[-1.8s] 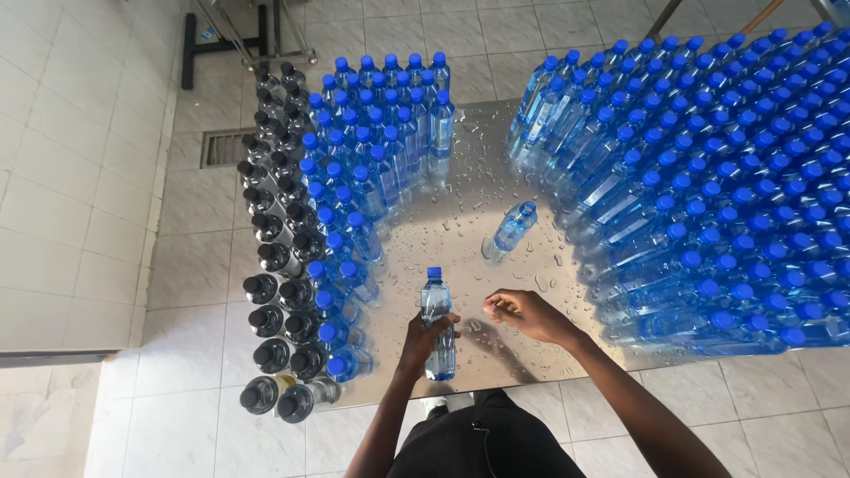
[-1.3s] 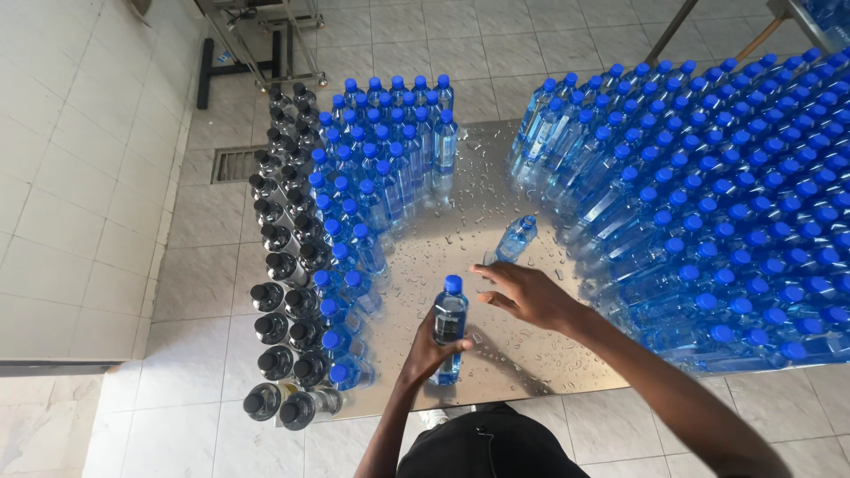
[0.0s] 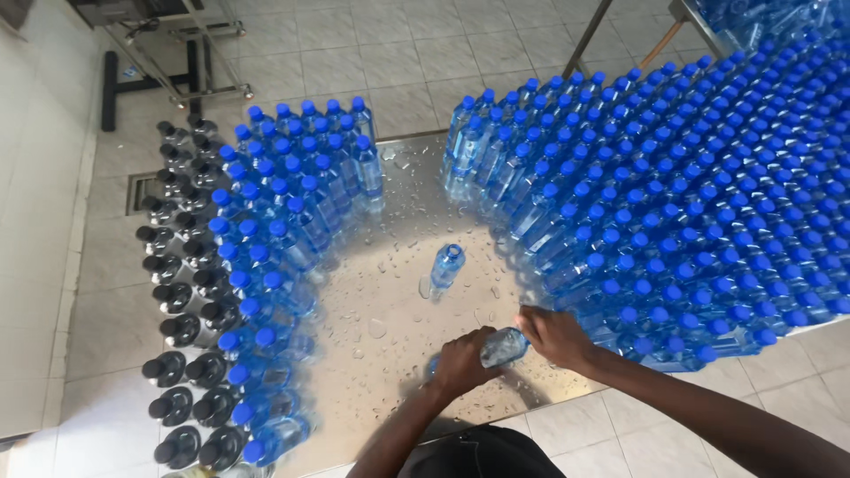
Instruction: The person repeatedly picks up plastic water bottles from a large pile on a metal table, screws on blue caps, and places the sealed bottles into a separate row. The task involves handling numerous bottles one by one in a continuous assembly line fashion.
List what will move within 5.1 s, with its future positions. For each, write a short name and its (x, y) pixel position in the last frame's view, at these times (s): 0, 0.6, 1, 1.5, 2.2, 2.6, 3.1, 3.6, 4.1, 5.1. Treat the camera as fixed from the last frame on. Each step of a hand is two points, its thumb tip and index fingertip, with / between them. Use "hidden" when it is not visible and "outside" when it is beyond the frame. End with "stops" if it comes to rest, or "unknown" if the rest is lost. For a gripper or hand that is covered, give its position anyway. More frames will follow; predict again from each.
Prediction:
blue-capped plastic water bottle: (483, 353) (511, 272) (468, 189) hidden hidden hidden hidden hidden hidden hidden
blue-capped plastic water bottle: (368, 171) (368, 171) (368, 171) (361, 178) (377, 347) (372, 367) (379, 370) (386, 367) (412, 361) (440, 374)
left hand: (505, 370)/(495, 328) (539, 288)/(496, 256) (471, 374)/(465, 386) (409, 408)/(401, 395) (402, 354)/(391, 337) (383, 357)/(391, 357) (389, 364)/(394, 362) (415, 395)/(395, 349) (419, 373)/(402, 337) (441, 393)/(429, 360)
right hand: (520, 319)/(523, 331) (512, 250)/(517, 242) (469, 169)/(476, 161) (356, 195)/(355, 146) (380, 320)/(394, 310) (436, 343)/(433, 342) (434, 356)/(430, 354) (415, 337)/(412, 308) (437, 307)/(466, 336) (464, 328)/(491, 351)

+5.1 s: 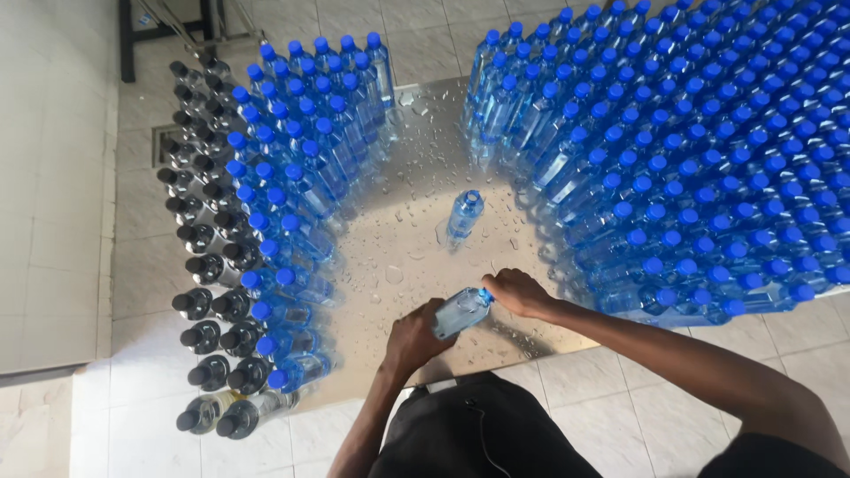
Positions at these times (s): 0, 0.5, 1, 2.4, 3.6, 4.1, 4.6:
blue-capped plastic water bottle: (454, 317) (484, 321) (523, 220) hidden hidden hidden hidden
blue-capped plastic water bottle: (380, 70) (380, 70) (380, 70) (398, 197) (400, 326) (383, 290) (382, 281)
left hand: (455, 337)/(445, 306) (495, 341)/(481, 305) (546, 244)/(500, 214) (399, 290)/(372, 265) (421, 325)/(413, 317) (422, 310)/(394, 271) (417, 306)/(384, 254)
right hand: (480, 277)/(506, 299) (516, 281)/(537, 304) (526, 191)/(533, 189) (406, 206)/(393, 147) (444, 318)/(440, 306) (450, 317)/(442, 306) (454, 310)/(443, 286)

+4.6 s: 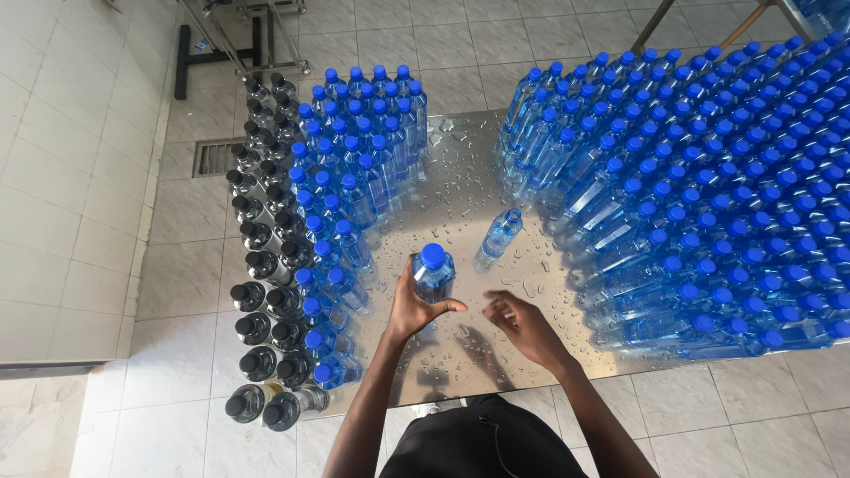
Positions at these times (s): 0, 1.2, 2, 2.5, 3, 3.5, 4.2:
blue-capped plastic water bottle: (432, 280) (462, 342) (550, 228) hidden hidden hidden hidden
blue-capped plastic water bottle: (417, 116) (417, 116) (417, 116) (417, 116) (427, 145) (451, 298) (455, 361)
left hand: (460, 309)/(430, 257) (467, 356)/(464, 330) (564, 283)/(531, 241) (456, 371)/(447, 344) (442, 363)/(434, 351) (482, 322)/(450, 279) (479, 395)/(465, 341)
right hand: (492, 317)/(482, 294) (499, 313)/(511, 345) (555, 207)/(563, 202) (451, 123)/(444, 106) (434, 133)/(431, 107) (453, 287)/(449, 230) (481, 348)/(486, 327)

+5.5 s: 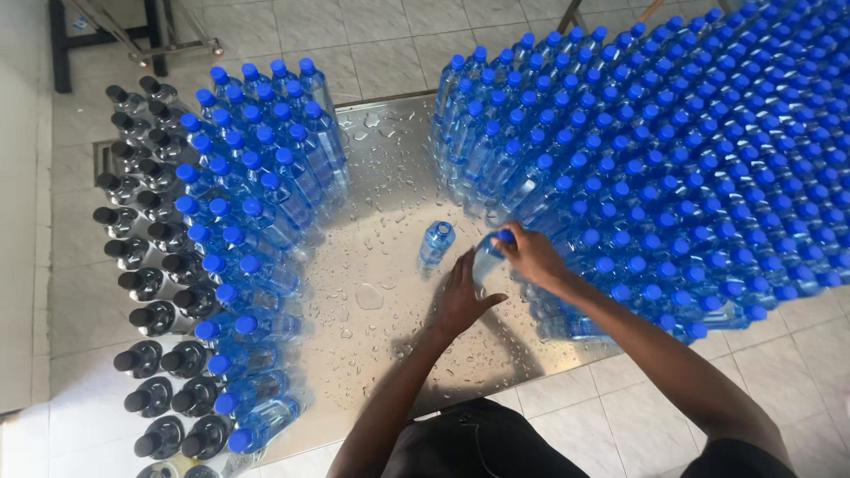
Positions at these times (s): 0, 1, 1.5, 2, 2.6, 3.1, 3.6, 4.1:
blue-capped plastic water bottle: (325, 141) (337, 165) (372, 335) (370, 352) (353, 331) (360, 337) (358, 352) (389, 373)
left hand: (511, 295)/(475, 249) (385, 392)/(377, 370) (394, 344)/(388, 321) (386, 349)/(386, 349) (393, 355)/(352, 305) (388, 335)/(372, 331) (378, 350)/(366, 339) (402, 405)/(395, 357)
right hand: (496, 243)/(502, 234) (332, 157)/(346, 130) (378, 314)/(384, 270) (429, 329)/(428, 313) (422, 329)/(413, 313) (410, 333)/(401, 311) (409, 349)/(402, 324) (417, 347)/(438, 341)

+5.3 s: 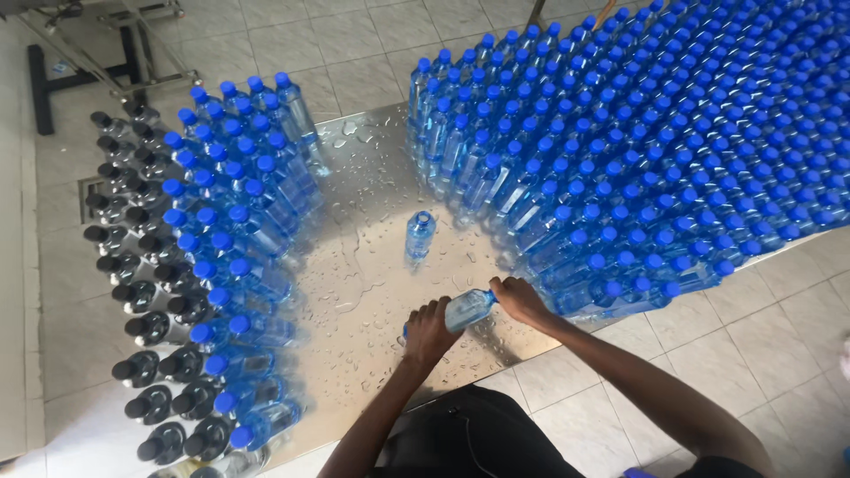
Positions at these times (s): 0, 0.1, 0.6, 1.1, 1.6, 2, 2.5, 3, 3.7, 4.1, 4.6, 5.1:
blue-capped plastic water bottle: (454, 315) (463, 294) (500, 207) hidden hidden hidden hidden hidden hidden hidden hidden hidden
blue-capped plastic water bottle: (294, 170) (294, 170) (294, 170) (294, 170) (302, 181) (352, 319) (388, 387) (393, 385) (443, 328) (498, 236) hidden hidden
blue-capped plastic water bottle: hidden hidden hidden (280, 197) (280, 197) (280, 197) (280, 197) (280, 197) (280, 197) (280, 197) (280, 197) (335, 261)
left hand: (464, 325)/(449, 301) (477, 310)/(459, 281) (450, 303)/(430, 272) (397, 366)/(381, 345) (381, 389)/(363, 370) (380, 341)/(325, 309) (405, 411)/(408, 363) (403, 412)/(416, 378) (453, 339)/(449, 306) (467, 312)/(447, 263) (409, 366)/(390, 342) (361, 331)/(326, 322)
right hand: (492, 283)/(499, 295) (493, 260)/(493, 261) (492, 199)/(499, 177) (411, 193)/(423, 202) (291, 178)/(292, 146) (350, 326)/(357, 283) (406, 346)/(411, 338) (425, 345)/(445, 360) (475, 291)/(481, 306) (508, 215)/(523, 215) (295, 198)/(284, 152) (333, 266)/(339, 231)

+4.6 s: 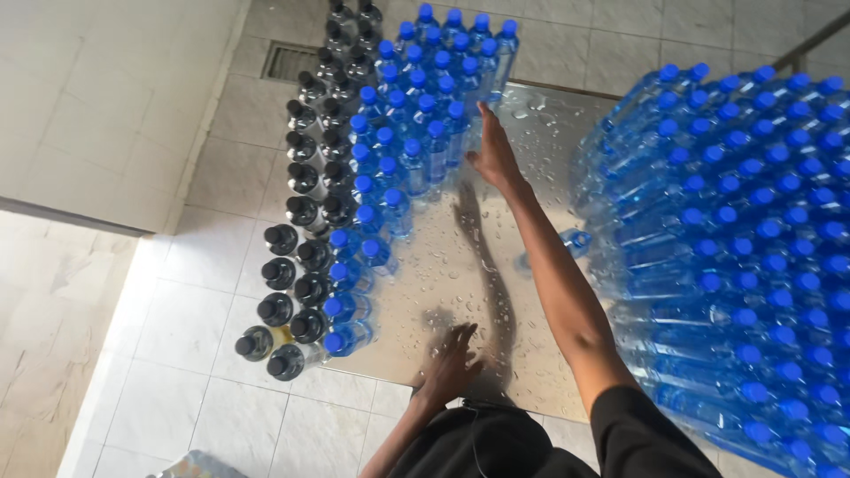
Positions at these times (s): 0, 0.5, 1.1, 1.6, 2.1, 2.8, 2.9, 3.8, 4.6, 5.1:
blue-capped plastic water bottle: (454, 142) (472, 231) (466, 330) (460, 332) (462, 330) (468, 349) (472, 363) (478, 355) (507, 347) (584, 339)
left hand: (483, 358)/(476, 326) (464, 309)/(434, 279) (491, 342)/(473, 324) (480, 335)/(465, 325) (482, 339)/(470, 324) (477, 385)/(481, 329) (475, 393)/(483, 341) (476, 379)/(483, 335) (504, 374)/(506, 332) (572, 347)/(601, 327)
right hand: (463, 150)/(479, 101) (466, 233)/(487, 202) (502, 293)/(497, 286) (507, 297)/(500, 287) (510, 297)/(504, 285) (493, 358)/(498, 314) (492, 375)/(519, 348) (510, 353)/(522, 341) (540, 330)/(544, 332) (624, 375)/(631, 357)

